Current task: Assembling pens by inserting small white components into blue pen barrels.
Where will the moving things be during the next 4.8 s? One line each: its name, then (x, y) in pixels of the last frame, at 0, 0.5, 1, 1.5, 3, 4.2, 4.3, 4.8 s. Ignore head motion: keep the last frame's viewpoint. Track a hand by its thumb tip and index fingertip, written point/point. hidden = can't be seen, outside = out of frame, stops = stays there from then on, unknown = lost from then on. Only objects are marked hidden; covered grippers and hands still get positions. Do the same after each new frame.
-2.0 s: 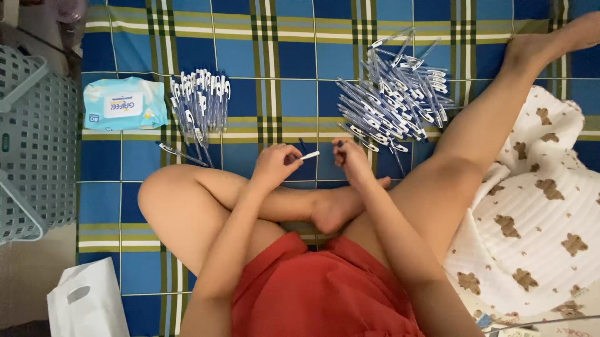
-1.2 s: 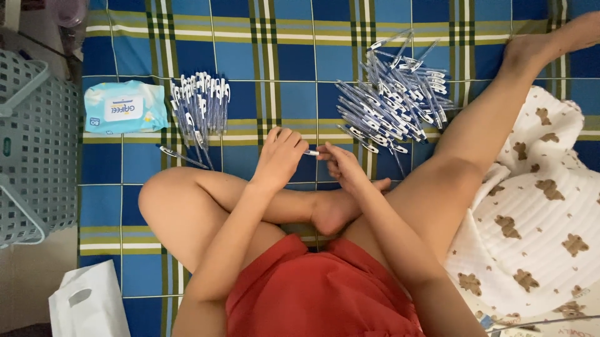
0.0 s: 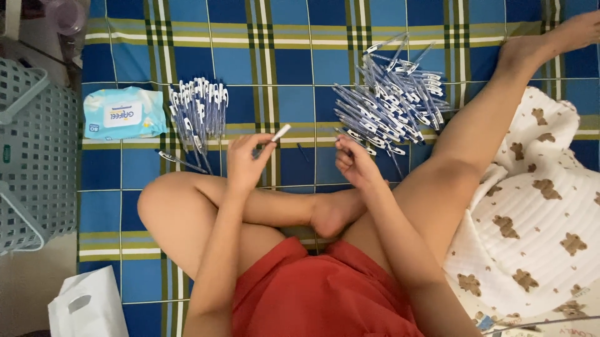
blue pen with white clip: (270, 140) (263, 137) (283, 150) (286, 150) (294, 154) (301, 158) (302, 158) (305, 164)
thin pen refill: (337, 138) (347, 131) (325, 147) (324, 147) hidden hidden hidden hidden
left hand: (275, 143)/(274, 139) (264, 135)/(263, 131) (283, 150)/(286, 147) (286, 149)/(288, 141) (295, 154)/(297, 150) (299, 157)/(300, 155) (300, 158)/(301, 156) (306, 167)/(305, 162)
right hand: (339, 140)/(338, 134) (355, 129)/(347, 132) (336, 140)/(334, 145) (337, 140)/(334, 146) (346, 144)/(337, 142) (335, 148)/(327, 143) (329, 149)/(324, 144) (318, 158)/(322, 155)

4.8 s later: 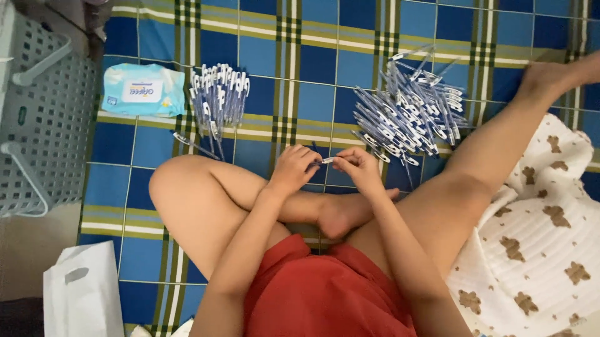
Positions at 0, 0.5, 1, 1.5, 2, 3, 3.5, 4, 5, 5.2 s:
blue pen with white clip: (319, 163) (398, 145) hidden hidden hidden hidden hidden hidden hidden hidden
blue pen with white clip: (193, 145) (214, 140) (234, 136) (255, 131) (313, 162) (314, 157) (319, 159) (319, 157) (303, 131) (295, 129)
left hand: (319, 166)/(319, 161) (196, 110)/(192, 110) (183, 134)/(172, 132) (268, 135)/(267, 126) (315, 166)/(317, 159) (314, 157)/(318, 153) (316, 161)/(327, 154) (316, 157)/(328, 151) (305, 139)/(317, 139) (298, 138)/(313, 131)
right hand: (334, 159)/(337, 156) (400, 136)/(401, 137) (410, 141)/(415, 135) (354, 143)/(352, 144) (329, 157)/(329, 154) (364, 144)/(357, 138) (372, 140)/(370, 138) (377, 138)/(368, 139) (345, 149)/(340, 157) (345, 148)/(341, 155)

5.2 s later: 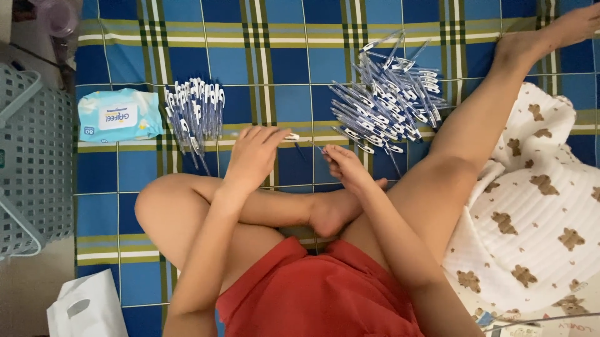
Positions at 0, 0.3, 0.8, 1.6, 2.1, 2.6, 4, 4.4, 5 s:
blue pen with white clip: (270, 135) (276, 141) (279, 149) (299, 168) (300, 167) (302, 168) hidden hidden hidden
blue pen with white clip: (200, 156) (200, 156) (200, 156) (200, 156) (200, 156) (200, 156) (194, 154) (279, 154) (309, 165)
left hand: (275, 143)/(289, 133) (275, 142)/(280, 126) (278, 152)/(288, 142) (301, 169)/(308, 160) (303, 170)/(309, 160) (304, 171)/(311, 161) (205, 149)/(178, 133) (287, 155)/(288, 151) (315, 166)/(317, 161)
right hand: (327, 145)/(324, 153) (331, 140)/(329, 148) (333, 140)/(333, 157) (332, 143)/(325, 145) (326, 146)/(327, 141) (319, 151)/(326, 157) (388, 119)/(385, 120) (329, 142)/(329, 143) (331, 139)/(322, 140)

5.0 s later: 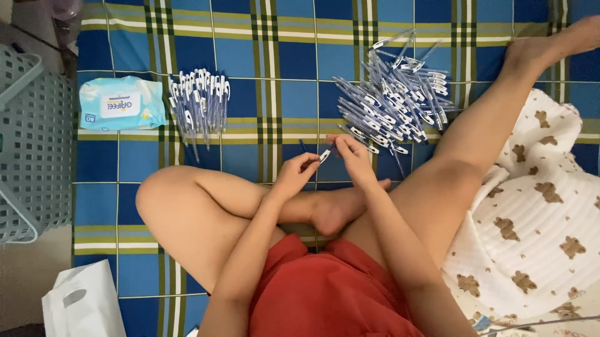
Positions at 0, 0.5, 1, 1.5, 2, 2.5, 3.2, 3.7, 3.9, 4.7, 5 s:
blue pen with white clip: (316, 162) (317, 163) (311, 150) (309, 141) (293, 139) (278, 148) (291, 152) (293, 157) (292, 156) (295, 160) (296, 161)
thin pen refill: hidden hidden hidden hidden (330, 137) (335, 135) (327, 145) (325, 150) (327, 145) hidden hidden
left hand: (319, 163)/(322, 158) (322, 164)/(327, 162) (311, 151)/(313, 148) (302, 139)/(306, 138) (291, 141)/(293, 136) (274, 134)/(289, 135) (294, 155)/(295, 147) (298, 158)/(299, 152) (297, 158)/(298, 152) (300, 160)/(302, 154) (301, 162)/(303, 155)
right hand: (338, 136)/(328, 137) (341, 136)/(329, 136) (340, 140)/(330, 140) (335, 136)/(323, 145) (347, 131)/(338, 141) (348, 130)/(343, 140) (346, 134)/(338, 146) (335, 141)/(331, 151) (348, 136)/(341, 148) (330, 145)/(318, 147) (337, 145)/(329, 136)

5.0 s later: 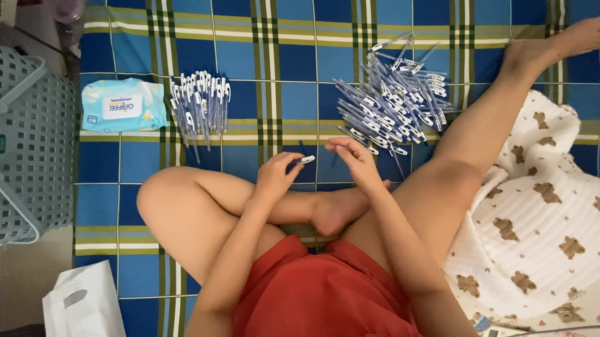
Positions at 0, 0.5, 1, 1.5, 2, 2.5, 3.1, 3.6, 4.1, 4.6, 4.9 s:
blue pen with white clip: (296, 163) (300, 163) (303, 165) (307, 163) (407, 132) hidden hidden hidden hidden hidden hidden
blue pen with white clip: hidden hidden hidden hidden hidden hidden hidden hidden hidden (297, 134) (323, 160)
bunch of blue and white pens: (200, 103) (200, 103) (200, 103) (200, 103) (197, 102) (202, 99) (216, 101) (218, 105) stops
left hand: (302, 164)/(303, 157) (302, 165)/(306, 158) (306, 167)/(308, 161) (307, 165)/(306, 154) (222, 105)/(177, 110) (228, 103)/(185, 86) (238, 115)/(208, 93) (230, 123)/(214, 117) (230, 127)/(220, 128) (285, 148)/(280, 150) (316, 175)/(315, 165)
right hand: (337, 148)/(329, 139) (329, 145)/(328, 140) (318, 156)/(324, 168) (319, 160)/(321, 170) (410, 114)/(404, 125) (401, 126)/(402, 126) (314, 157)/(315, 154) (315, 158)/(316, 155) (317, 157)/(317, 156) (327, 144)/(323, 139) (339, 141)/(342, 142)

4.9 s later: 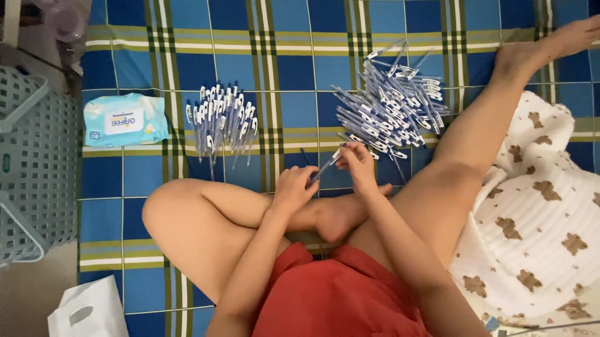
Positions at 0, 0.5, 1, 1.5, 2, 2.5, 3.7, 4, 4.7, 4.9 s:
blue pen with white clip: (325, 167) (324, 166) (316, 158) (305, 155) (284, 149) (286, 148) (310, 170) stops
thin pen refill: hidden hidden hidden (331, 156) (339, 145) (334, 148) hidden hidden hidden hidden
left hand: (319, 182)/(318, 172) (322, 174)/(320, 176) (309, 159)/(311, 157) (298, 154)/(305, 151) (279, 157)/(284, 152) (279, 157)/(289, 156) (305, 174)/(304, 169) stops
right hand: (341, 147)/(343, 148) (361, 136)/(356, 135) (341, 144)/(329, 150) (334, 148)/(329, 151) (344, 145)/(341, 141) (341, 147)/(338, 143) (350, 145)/(338, 151) (354, 142)/(344, 140) (333, 152)/(327, 146) (329, 157)/(329, 161)

